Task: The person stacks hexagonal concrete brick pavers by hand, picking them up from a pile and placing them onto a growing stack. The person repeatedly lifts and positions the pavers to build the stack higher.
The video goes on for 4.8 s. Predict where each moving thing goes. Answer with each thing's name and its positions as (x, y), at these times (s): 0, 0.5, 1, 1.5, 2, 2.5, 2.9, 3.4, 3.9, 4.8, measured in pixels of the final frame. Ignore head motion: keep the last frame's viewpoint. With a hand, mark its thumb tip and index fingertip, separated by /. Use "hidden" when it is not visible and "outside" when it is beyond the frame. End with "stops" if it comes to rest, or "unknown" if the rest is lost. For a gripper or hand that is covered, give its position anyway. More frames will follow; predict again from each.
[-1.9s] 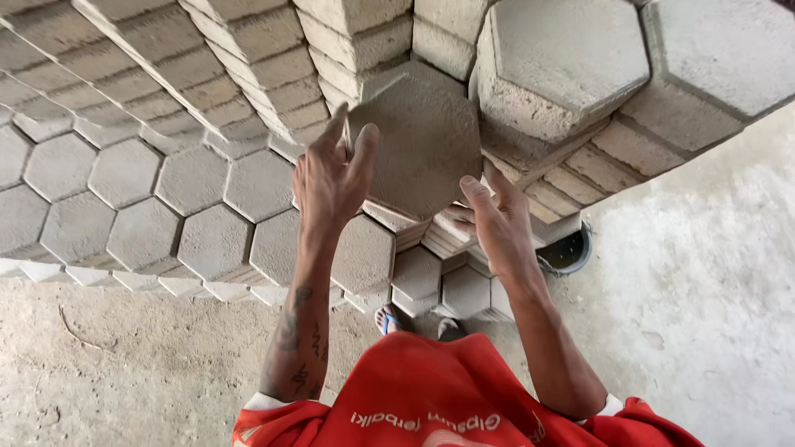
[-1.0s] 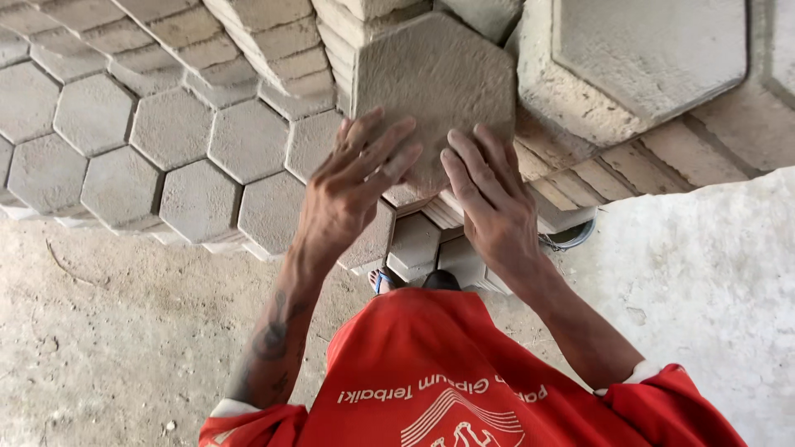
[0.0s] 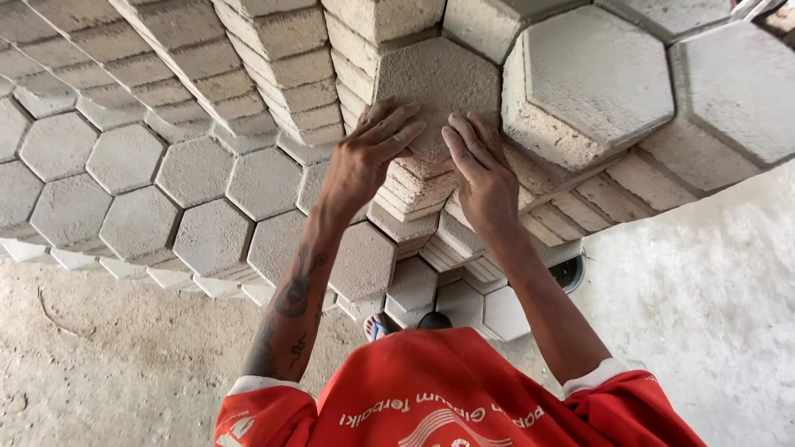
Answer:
hexagonal concrete paver: (439, 99) (435, 110) (434, 117) hidden hidden hidden hidden hidden hidden (480, 121)
hexagonal concrete paver: (412, 283) (412, 283) (412, 283) (412, 283) (412, 283) (412, 283) (413, 298) (413, 305) (422, 330) (465, 197)
left hand: (408, 149)/(424, 124) (399, 146)/(413, 125) (400, 153)/(411, 131) (418, 251)/(418, 227) (434, 341)/(433, 332) (406, 318)/(405, 318) (392, 317)/(396, 322) (396, 320)/(395, 320) (401, 343)/(393, 334) (415, 231)/(399, 188)
right hand: (451, 153)/(441, 129) (462, 153)/(451, 135) (456, 165)/(449, 140) (443, 236)/(445, 206) (465, 347)/(467, 338) (426, 279)/(433, 284) (423, 316)/(427, 322) (405, 276)/(413, 278) (439, 323)/(443, 316) (545, 252)/(547, 197)

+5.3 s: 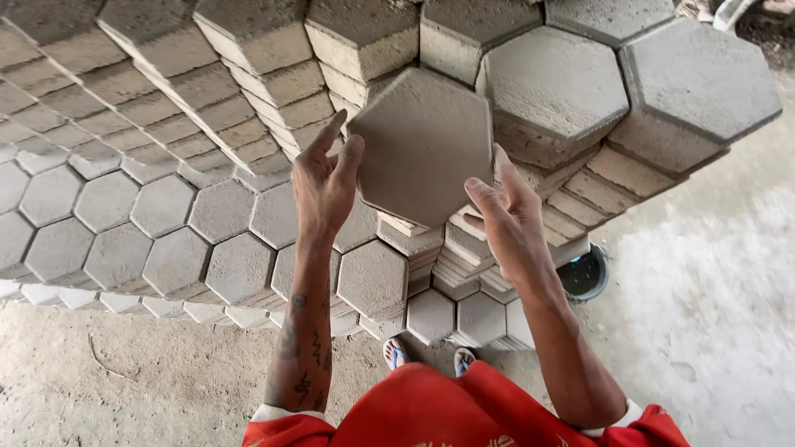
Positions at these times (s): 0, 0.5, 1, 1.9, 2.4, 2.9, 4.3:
hexagonal concrete paver: (420, 147) (418, 128) (414, 120) (408, 130) (424, 132) (423, 170) (437, 125)
left hand: (356, 142)/(346, 114) (398, 197)/(391, 161) (386, 176)/(404, 157) (388, 136)/(384, 111) (412, 150)/(395, 120) (399, 168)/(397, 167) (363, 175)/(356, 153)
right hand: (465, 178)/(493, 142) (463, 200)/(464, 150) (459, 172)/(430, 151) (452, 134)/(429, 109) (443, 182)/(441, 149) (438, 197)/(444, 166) (540, 192)/(559, 162)

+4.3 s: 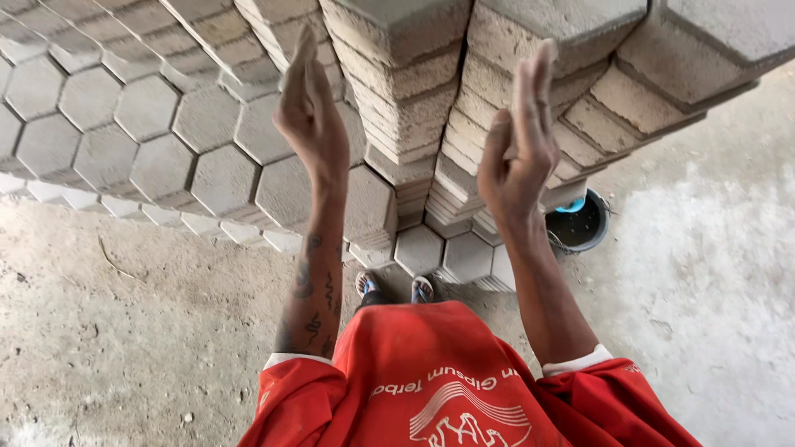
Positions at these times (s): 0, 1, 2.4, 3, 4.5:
hexagonal concrete paver: hidden hidden (358, 218) (349, 207) (321, 109)
left hand: (315, 68)/(308, 40) (317, 54)/(318, 20) (347, 195)/(355, 179) (337, 179)/(344, 164) (279, 110)/(295, 95)
right hand: (510, 105)/(529, 65) (364, 122)/(385, 85) (339, 229)/(366, 236) (333, 202)/(361, 221) (301, 134)/(305, 99)

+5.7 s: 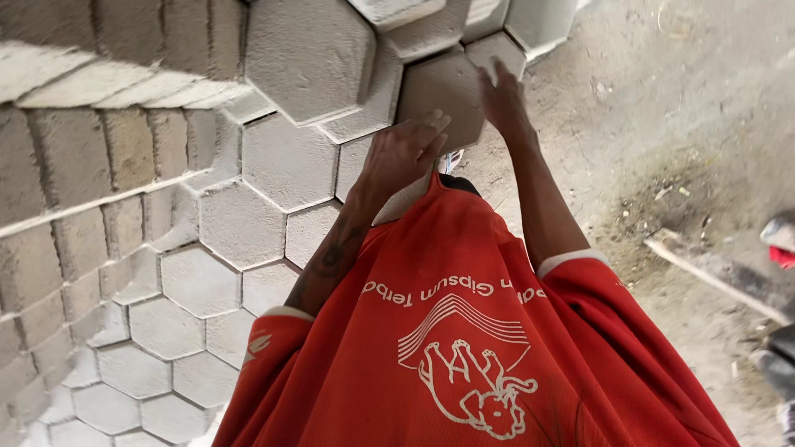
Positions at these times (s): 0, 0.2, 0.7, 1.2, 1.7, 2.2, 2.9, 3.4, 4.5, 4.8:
hexagonal concrete paver: (442, 99) (451, 107) (472, 114) (470, 115) (470, 109) (285, 80) (281, 67) (270, 33) (293, 38) (293, 38)
hexagonal concrete paver: hidden hidden hidden hidden hidden hidden (388, 67) (388, 67) (477, 122) (475, 125)
left hand: (441, 138)/(447, 120) (460, 125)/(459, 101) (454, 94)/(452, 71) (457, 90)/(426, 87) (448, 99)/(412, 85) (203, 64)/(203, 82) (295, 146)/(271, 101) (281, 112)/(252, 62) (473, 109)/(466, 88) (466, 104)/(445, 88)
right hand: (479, 67)/(492, 56) (488, 86)/(491, 82) (539, 84)/(550, 82) (510, 111)/(512, 111) (512, 113)/(532, 96) (300, 66)/(331, 40) (326, 130)/(291, 85) (313, 99)/(280, 51) (500, 142)/(505, 135) (502, 146)/(508, 141)

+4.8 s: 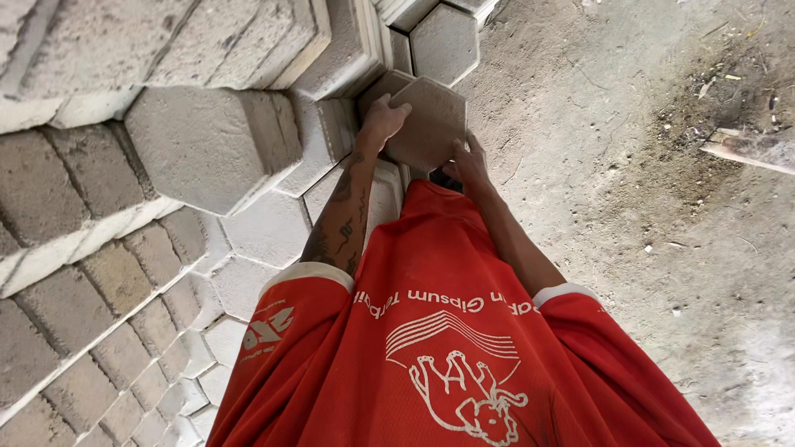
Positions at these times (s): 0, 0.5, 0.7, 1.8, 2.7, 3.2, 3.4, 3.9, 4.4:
hexagonal concrete paver: (425, 124) (445, 134) (389, 150) (100, 224) (101, 164) (128, 162) (128, 162) (121, 207) (131, 231)
left hand: (409, 106)/(387, 96) (414, 138)/(389, 116) (351, 183)/(322, 139) (110, 274)/(94, 264) (167, 236)/(94, 219) (128, 274)/(119, 249) (116, 255)/(115, 248) (104, 268)/(79, 272) (95, 328)/(85, 297)
right hand: (456, 138)/(465, 127) (487, 142)/(495, 127) (451, 159)/(465, 129) (124, 246)/(107, 158) (162, 225)/(96, 196) (244, 262)/(194, 208) (275, 258)/(247, 192) (252, 278)/(239, 198) (173, 248)/(184, 161)

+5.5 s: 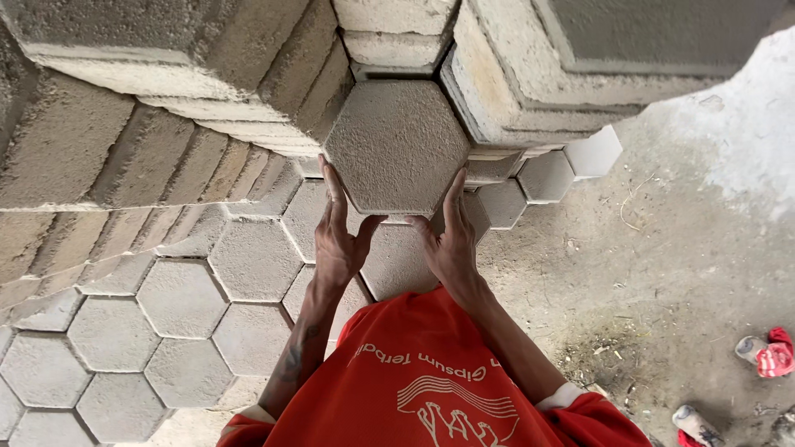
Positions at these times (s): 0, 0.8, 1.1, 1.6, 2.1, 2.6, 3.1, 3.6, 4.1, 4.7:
hexagonal concrete paver: (466, 229) (466, 229) (466, 229) (466, 229) (466, 229) (466, 241) (466, 243) (491, 274) (524, 337) (425, 236)
left hand: (390, 213)/(328, 167) (396, 232)/(340, 199) (421, 287)/(409, 263) (473, 342)/(467, 325) (473, 286)/(470, 280) (460, 259)/(440, 257) (456, 265)/(444, 264) (485, 287)/(460, 283) (496, 354)/(458, 322) (386, 234)/(355, 208)
right hand: (406, 216)/(458, 172) (437, 233)/(473, 190) (493, 292)/(490, 265) (521, 334)/(519, 315) (484, 225)/(493, 213) (481, 254)/(490, 253) (469, 228)/(470, 213) (502, 260)/(509, 247) (569, 339)/(571, 303) (490, 272)/(508, 219)

